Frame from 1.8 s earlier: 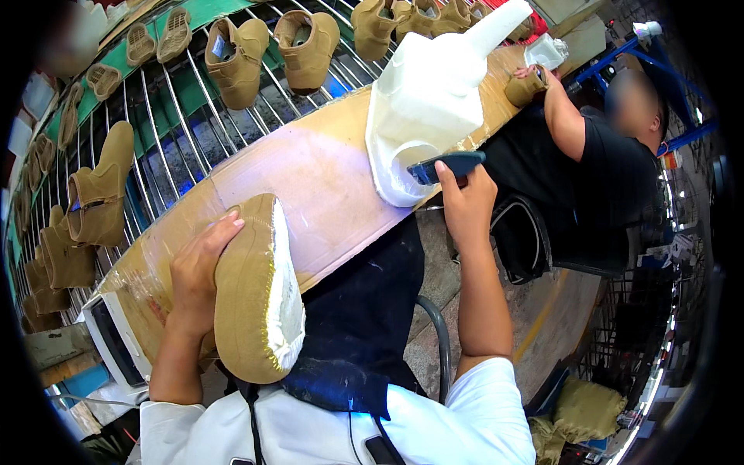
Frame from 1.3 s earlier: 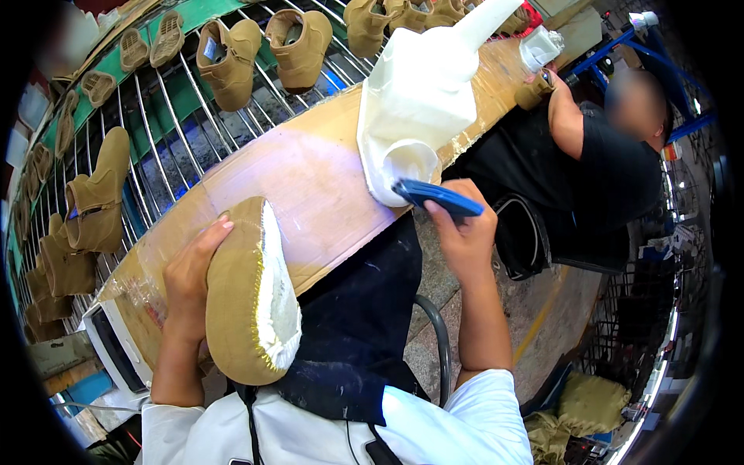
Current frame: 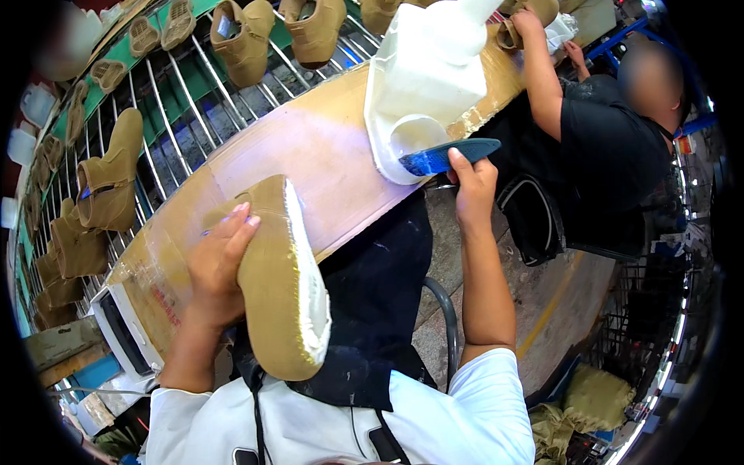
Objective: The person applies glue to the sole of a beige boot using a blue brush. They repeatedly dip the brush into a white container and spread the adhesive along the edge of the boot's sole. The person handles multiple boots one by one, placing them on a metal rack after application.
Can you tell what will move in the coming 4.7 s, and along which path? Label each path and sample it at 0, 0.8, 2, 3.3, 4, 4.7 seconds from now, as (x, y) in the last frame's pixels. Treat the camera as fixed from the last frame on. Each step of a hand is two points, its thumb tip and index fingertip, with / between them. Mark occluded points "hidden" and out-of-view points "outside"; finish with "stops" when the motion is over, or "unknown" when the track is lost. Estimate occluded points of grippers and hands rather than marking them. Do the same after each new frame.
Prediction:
beige suede boot: (277, 270) (272, 268) (273, 273) (286, 264) (304, 242) (291, 187)
blue glue brush: (449, 156) (335, 187) (353, 234) (394, 262) (446, 302) (471, 208)
left hand: (266, 258)/(255, 218) (271, 273)/(271, 255) (264, 267)/(271, 251) (267, 256)/(272, 214) (275, 243)/(281, 184) (270, 216)/(266, 139)
right hand: (454, 151)/(450, 154) (339, 179)/(339, 183) (354, 236)/(353, 225) (401, 293)/(400, 256) (452, 356)/(460, 278) (473, 239)/(482, 193)

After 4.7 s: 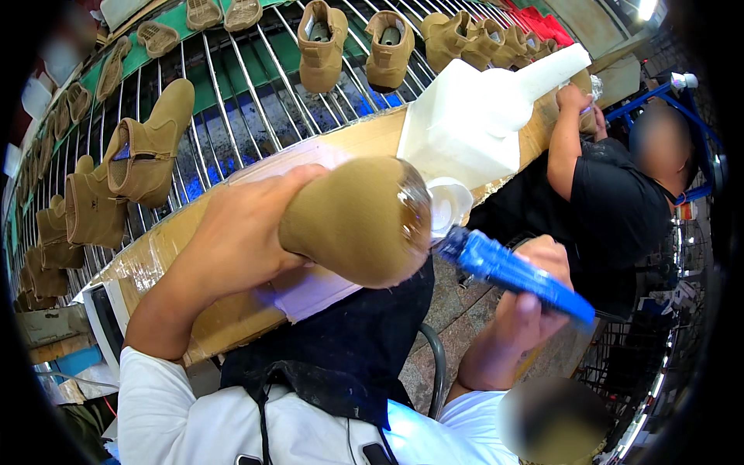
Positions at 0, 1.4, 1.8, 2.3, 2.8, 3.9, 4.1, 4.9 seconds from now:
beige suede boot: (343, 227) (313, 301) (310, 301) (310, 295) (309, 300) (285, 314) (287, 316) (263, 301)
blue glue brush: (514, 273) (444, 225) (447, 237) (450, 289) (445, 287) (409, 374) (416, 369) (459, 250)
left hand: (314, 251)/(326, 175) (301, 352)/(294, 247) (298, 354)/(289, 246) (303, 356)/(291, 240) (303, 359)/(293, 247) (282, 344)/(288, 246) (283, 341)/(289, 248) (243, 283)/(258, 237)
right hand: (516, 299)/(522, 261) (444, 235)/(448, 209) (463, 244)/(463, 219) (460, 314)/(455, 276) (461, 313)/(456, 271) (399, 384)/(409, 360) (401, 383)/(407, 354) (451, 254)/(457, 247)

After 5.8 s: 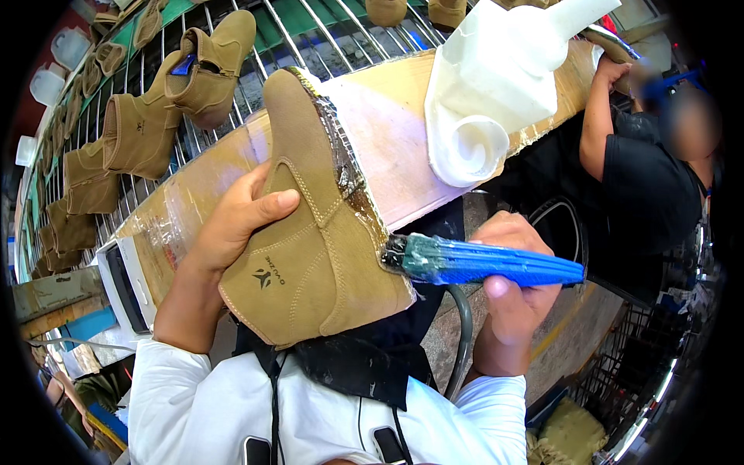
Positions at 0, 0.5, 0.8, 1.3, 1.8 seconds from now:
beige suede boot: (316, 230) (301, 238) (296, 253) (284, 267) (271, 269)
blue glue brush: (481, 262) (490, 319) (487, 328) (484, 338) (459, 273)
left hand: (298, 191)/(311, 162) (259, 174)/(301, 167) (256, 180)/(305, 174) (297, 241)/(339, 206) (296, 267)/(324, 226)
right hand: (480, 281)/(476, 247) (477, 326)/(497, 294) (477, 339)/(502, 313) (477, 334)/(491, 321) (474, 279)/(462, 240)

